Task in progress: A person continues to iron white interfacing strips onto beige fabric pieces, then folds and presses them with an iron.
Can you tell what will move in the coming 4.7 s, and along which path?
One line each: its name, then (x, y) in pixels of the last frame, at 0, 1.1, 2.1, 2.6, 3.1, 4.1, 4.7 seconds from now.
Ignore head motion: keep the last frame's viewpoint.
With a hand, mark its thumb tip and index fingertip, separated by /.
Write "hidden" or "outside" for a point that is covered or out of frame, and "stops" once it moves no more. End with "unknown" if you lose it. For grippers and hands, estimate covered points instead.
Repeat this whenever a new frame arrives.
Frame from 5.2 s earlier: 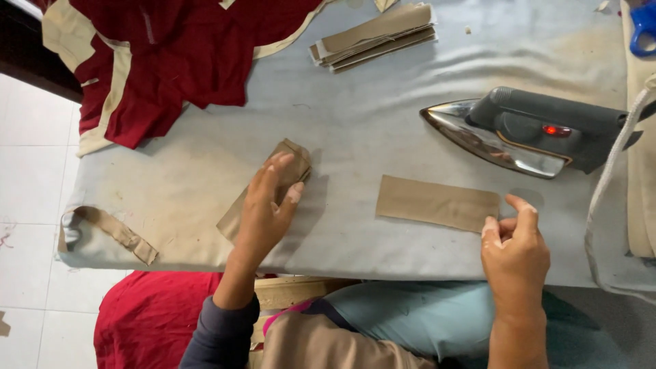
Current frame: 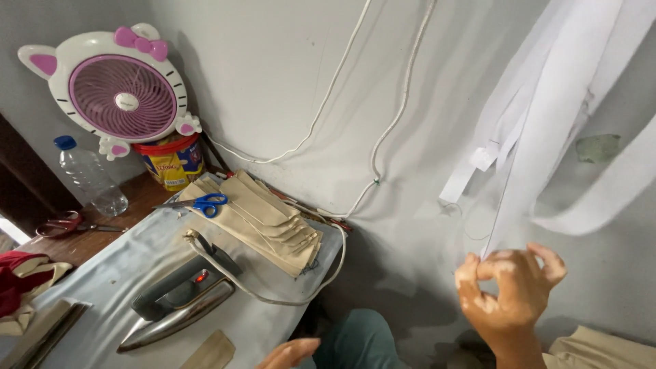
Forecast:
white interfacing strip: hidden hidden (508, 296) (409, 354) outside outside outside
left hand: outside/(295, 335) (412, 228)/(415, 225) (408, 217)/(406, 215) (386, 250)/(354, 204) outside unknown
right hand: (480, 256)/(482, 282) (560, 159)/(611, 132) (493, 323)/(484, 312) unknown

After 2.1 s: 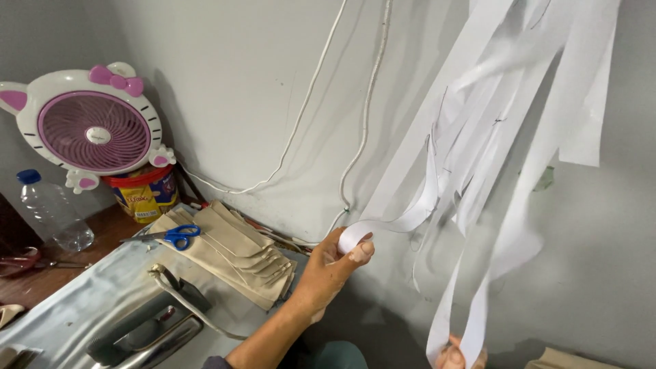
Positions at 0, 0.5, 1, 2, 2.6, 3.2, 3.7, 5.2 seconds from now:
white interfacing strip: (474, 318) outside outside outside outside outside outside outside
left hand: (368, 244)/(369, 242) (350, 276)/(320, 233) outside unknown

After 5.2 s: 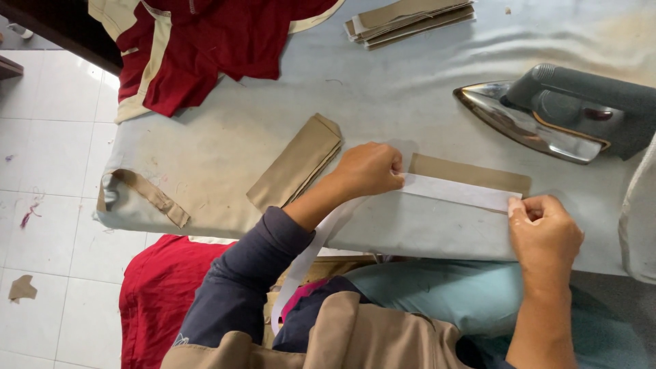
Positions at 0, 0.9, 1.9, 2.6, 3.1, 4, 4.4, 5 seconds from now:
white interfacing strip: (420, 186) (451, 266) (447, 273) (358, 254) (372, 240) (396, 235) stops
gray clothes iron: (562, 113) (562, 113) (562, 113) (637, 18) (629, 15) (536, 60) stops
left hand: (391, 179)/(385, 180) (462, 254)/(453, 256) (465, 254)/(453, 244) (360, 231)/(354, 236) (376, 222)/(367, 229) (332, 191)/(322, 168) (288, 177)/(289, 170) (287, 173)/(288, 165)
right hand: (514, 202)/(521, 211) (485, 259)/(477, 247) (523, 242)/(504, 214) outside (632, 44)/(645, 49) (402, 235)/(396, 233) (402, 240)/(400, 244) (401, 240)/(399, 244)

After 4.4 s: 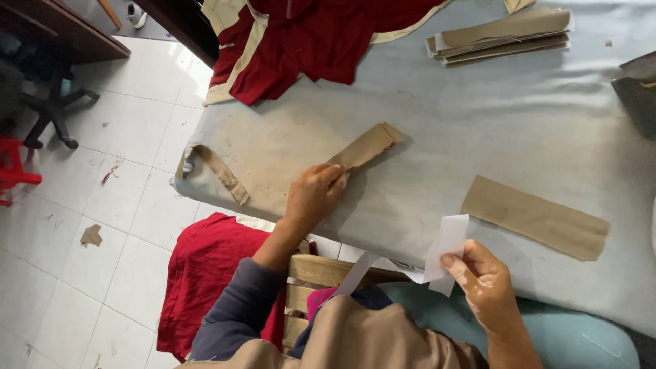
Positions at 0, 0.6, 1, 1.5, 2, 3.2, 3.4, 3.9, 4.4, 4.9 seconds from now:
white interfacing strip: (442, 254) (439, 254) (455, 244) (472, 251) stops
left hand: (345, 176)/(346, 170) (344, 173)/(346, 165) (341, 166)/(349, 161) (342, 177)/(348, 161) (349, 182)/(351, 172) (353, 176)/(354, 176) (346, 173)/(349, 168) (351, 188)/(354, 179) (347, 187)/(356, 176) (345, 179)/(355, 177)
right hand: (448, 259)/(445, 263) (447, 259)/(444, 263) (462, 244)/(473, 263) (488, 243)/(502, 263) (491, 245)/(502, 268) (489, 246)/(499, 257) stops

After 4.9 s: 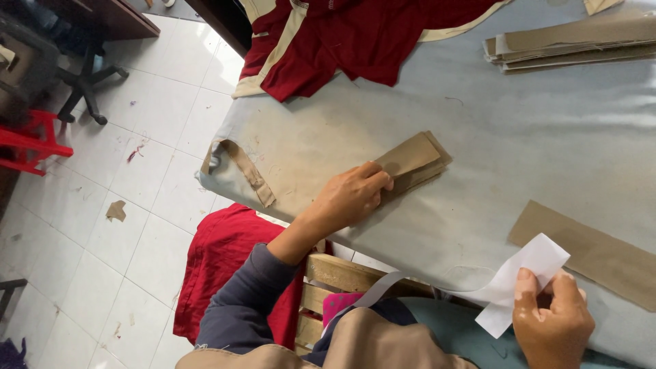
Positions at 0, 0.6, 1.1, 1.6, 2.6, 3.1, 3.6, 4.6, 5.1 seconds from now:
left hand: (375, 189)/(386, 187) (373, 201)/(384, 188) (370, 190)/(385, 187) (402, 194)/(381, 188) (379, 177)/(384, 175) (391, 192)/(389, 190) (388, 188)/(386, 186) (392, 199)/(386, 190) (384, 187)/(384, 182)

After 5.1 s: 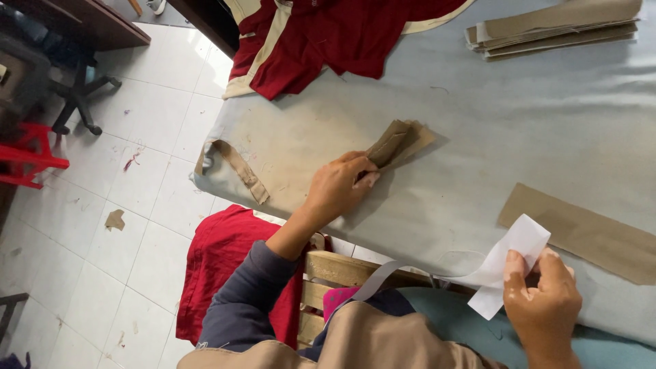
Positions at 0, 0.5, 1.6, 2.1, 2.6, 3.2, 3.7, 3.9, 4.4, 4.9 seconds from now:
white interfacing strip: (494, 264) (488, 267) (544, 253) (537, 256) (537, 249) (552, 255) (541, 236) (561, 252) (525, 267) (546, 246)
left hand: (374, 177)/(374, 172) (421, 232)/(433, 222) outside outside outside outside (650, 98)/outside outside outside outside
right hand: (519, 258)/(530, 275) (499, 268)/(512, 286) (481, 299)/(464, 308) (501, 294)/(494, 287) (504, 275)/(503, 262) (510, 258)/(570, 261) (493, 316)/(488, 313) (548, 281)/(580, 233) (512, 270)/(577, 222) (517, 252)/(513, 260)

